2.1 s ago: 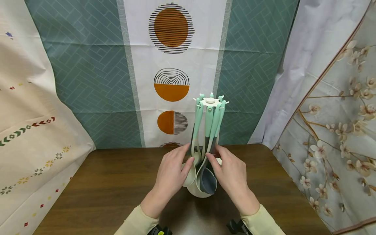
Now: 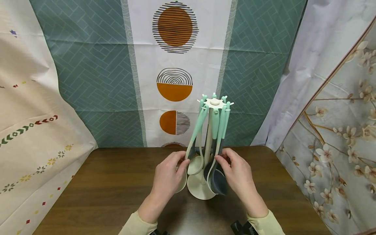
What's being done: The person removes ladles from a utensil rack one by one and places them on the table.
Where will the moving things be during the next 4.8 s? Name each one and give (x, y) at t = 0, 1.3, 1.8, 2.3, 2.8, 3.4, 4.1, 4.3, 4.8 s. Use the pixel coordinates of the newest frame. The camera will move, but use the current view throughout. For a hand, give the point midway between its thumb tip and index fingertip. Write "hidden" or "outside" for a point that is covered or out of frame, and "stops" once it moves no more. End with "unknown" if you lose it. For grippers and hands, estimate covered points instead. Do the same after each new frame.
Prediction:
white ladle with mint handle: (189, 149) (185, 152) (180, 155) (171, 160) (159, 164) (144, 171) (127, 175) (123, 176) (114, 179)
left hand: (187, 160) (185, 162) (180, 164) (171, 169) (158, 173) (143, 179) (125, 181) (120, 182) (112, 184)

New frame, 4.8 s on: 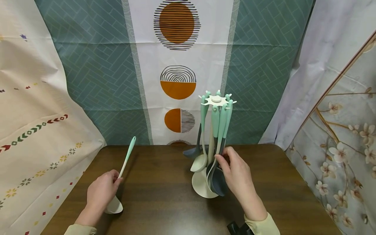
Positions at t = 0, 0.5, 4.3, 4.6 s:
white ladle with mint handle: (120, 176) (113, 179) (85, 186) (87, 183)
left hand: (118, 180) (111, 183) (81, 194) unknown

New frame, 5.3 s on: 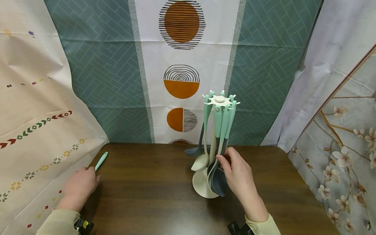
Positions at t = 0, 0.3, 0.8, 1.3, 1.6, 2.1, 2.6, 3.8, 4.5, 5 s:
white ladle with mint handle: (94, 170) (83, 187) stops
left hand: (92, 176) (106, 169) (131, 164) (158, 159) (173, 156) (186, 149) (193, 139) (199, 142) stops
right hand: (218, 158) (219, 158) (220, 157) (222, 156) stops

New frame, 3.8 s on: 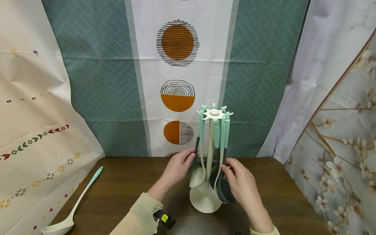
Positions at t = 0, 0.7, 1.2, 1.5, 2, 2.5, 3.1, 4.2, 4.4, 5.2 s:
dark gray ladle with mint handle: (197, 146) (197, 145) (195, 144) (194, 143) (191, 143) (188, 143) (181, 146) (167, 156) (164, 159) (143, 166)
left hand: (195, 154) (195, 154) (194, 154) (193, 153) (189, 152) (186, 151) (181, 154) (166, 166) (163, 168) (140, 172)

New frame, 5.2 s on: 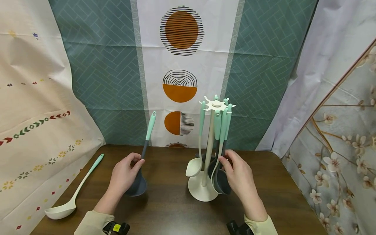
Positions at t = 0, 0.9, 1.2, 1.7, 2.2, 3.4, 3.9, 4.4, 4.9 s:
dark gray ladle with mint handle: (143, 155) (119, 160) (112, 162) (103, 164) (94, 169) (92, 176) (92, 179) stops
left hand: (140, 160) (116, 165) (109, 167) (99, 169) (92, 174) (88, 182) (87, 184) stops

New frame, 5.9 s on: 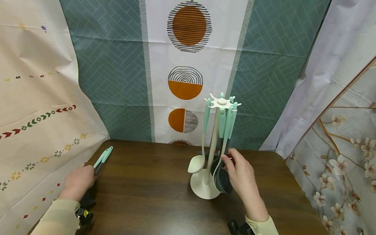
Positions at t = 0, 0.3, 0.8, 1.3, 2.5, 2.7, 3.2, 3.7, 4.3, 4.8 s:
left hand: (91, 180) (91, 179) (92, 179) (95, 171) (136, 156) (141, 155) (154, 155) (167, 154) (179, 152) (190, 149)

